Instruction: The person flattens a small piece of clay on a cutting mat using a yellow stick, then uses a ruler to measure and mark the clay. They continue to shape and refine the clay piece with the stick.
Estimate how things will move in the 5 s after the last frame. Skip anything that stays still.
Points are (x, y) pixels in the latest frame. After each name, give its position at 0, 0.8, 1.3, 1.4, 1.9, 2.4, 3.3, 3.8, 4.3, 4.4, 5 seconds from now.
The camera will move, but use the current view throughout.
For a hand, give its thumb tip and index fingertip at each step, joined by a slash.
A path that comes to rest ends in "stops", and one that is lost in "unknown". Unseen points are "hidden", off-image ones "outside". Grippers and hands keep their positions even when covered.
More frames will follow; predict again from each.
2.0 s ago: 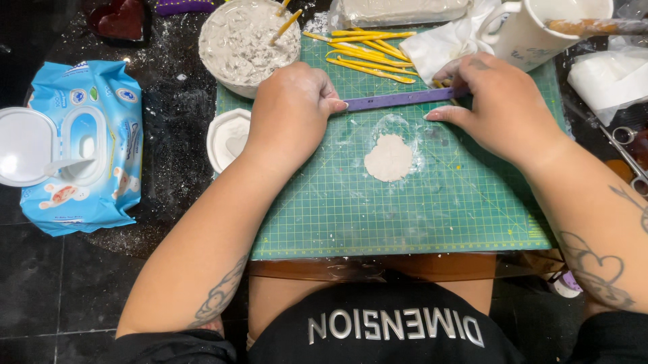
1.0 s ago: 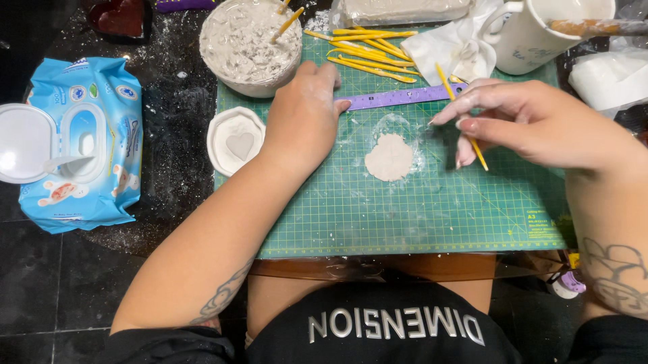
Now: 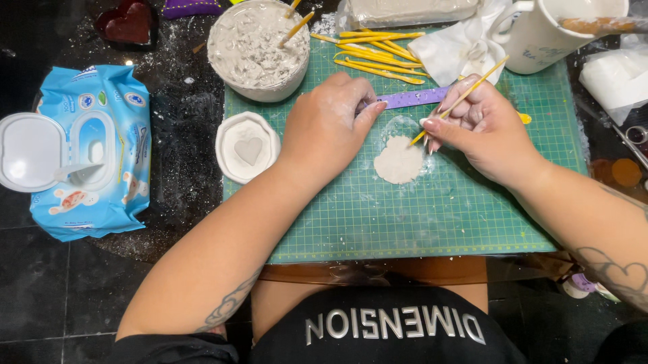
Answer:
thin pointed yellow sculpting stick: (459, 101) (444, 105) stops
left hand: (380, 106)/(369, 110) (379, 117)/(370, 119) (381, 120)/(372, 117) (381, 119)/(372, 116) (379, 121)/(371, 117) (380, 121)/(373, 116) (381, 124)/(372, 117) stops
right hand: (429, 127)/(449, 113) (418, 127)/(429, 117) stops

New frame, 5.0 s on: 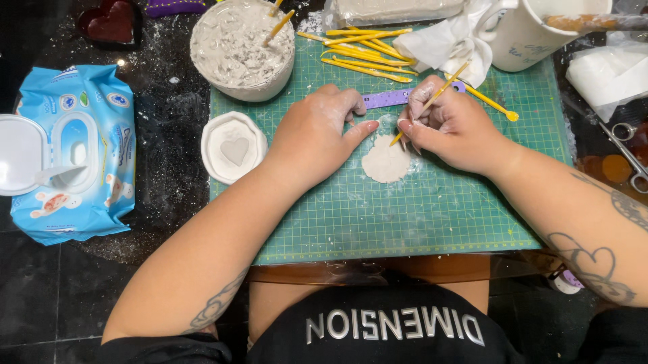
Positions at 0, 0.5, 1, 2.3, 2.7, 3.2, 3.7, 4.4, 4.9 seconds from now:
left hand: (368, 125)/(359, 115) (353, 121)/(361, 119) (357, 119)/(363, 116) (361, 120)/(364, 112) (362, 121)/(363, 112) (362, 121)/(363, 112) (363, 123)/(363, 113) stops

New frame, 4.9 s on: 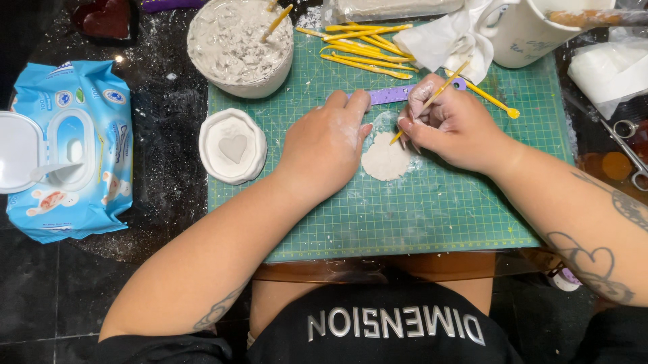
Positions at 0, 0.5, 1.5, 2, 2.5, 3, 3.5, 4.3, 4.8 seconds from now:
thin pointed yellow sculpting stick: (429, 102) (429, 102) (437, 90) (434, 110) (430, 120) stops
right hand: (401, 124)/(415, 121) (402, 124)/(414, 120) (407, 105)/(430, 101) (406, 123)/(423, 117) (405, 132)/(422, 131) (403, 132)/(420, 132) (404, 133)/(422, 131) (406, 128)/(423, 129) (405, 127)/(421, 127)

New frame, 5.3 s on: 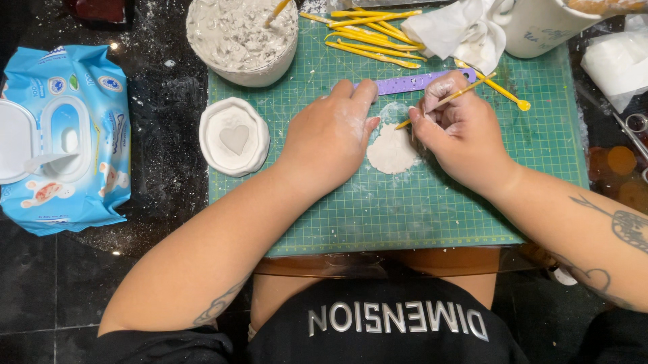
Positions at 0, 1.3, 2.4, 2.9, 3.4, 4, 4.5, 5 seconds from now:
thin pointed yellow sculpting stick: (446, 101) (460, 79) (512, 48) (506, 52) (462, 83) (458, 84) (457, 84) (444, 96)
left hand: (373, 117)/(368, 98) (389, 102)/(387, 109) (393, 123)/(398, 113) (395, 149)/(400, 131) (376, 180)/(384, 108) (381, 176)/(386, 126) (372, 164)/(384, 129) (377, 169)/(378, 107)
right hand: (420, 110)/(436, 110) (423, 96)/(448, 89) (474, 57)/(502, 53) (470, 62)/(497, 56) (427, 103)/(453, 95) (426, 103)/(450, 95) (425, 103)/(448, 96) (414, 115)/(435, 109)

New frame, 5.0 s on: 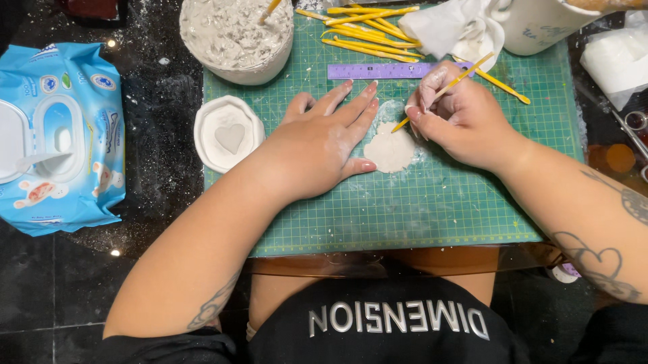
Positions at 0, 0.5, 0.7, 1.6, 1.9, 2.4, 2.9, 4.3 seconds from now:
thin pointed yellow sculpting stick: (441, 93) (439, 92) (439, 93) (439, 94) (439, 96) (454, 81) (478, 65) (441, 93)
left hand: (374, 167)/(375, 104) (372, 167)/(375, 105) (372, 166)/(376, 105) (368, 160)/(376, 103) (368, 161)/(376, 104) (392, 122)/(392, 104) (383, 120)/(373, 124) (375, 178)/(387, 109)
right hand: (412, 112)/(433, 106) (410, 113)/(429, 107) (411, 112)/(431, 107) (410, 113)/(430, 107) (411, 115)/(430, 107) (420, 99)/(444, 94) (438, 79)/(467, 71) (413, 116)/(433, 106)

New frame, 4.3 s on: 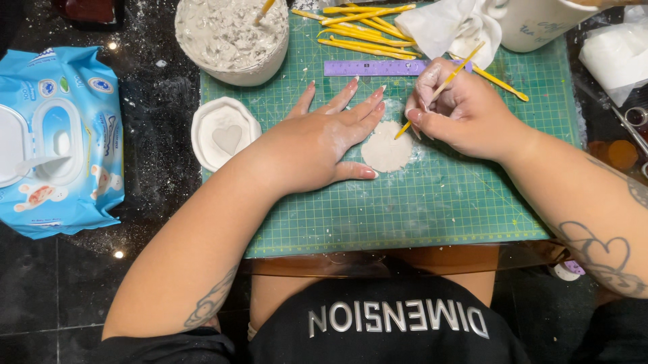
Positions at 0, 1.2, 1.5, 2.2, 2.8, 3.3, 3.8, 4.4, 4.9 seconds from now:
thin pointed yellow sculpting stick: (438, 91) (448, 104) (447, 105) (447, 105) (447, 105) (454, 103) (448, 106) (447, 106) (456, 103)
right hand: (411, 114)/(431, 104) (413, 123)/(436, 114) (411, 123)/(435, 115) (412, 123)/(433, 117) (411, 122)/(433, 118) (418, 118)/(439, 113) (414, 121)/(437, 119) (412, 124)/(434, 121) (420, 119)/(441, 117)

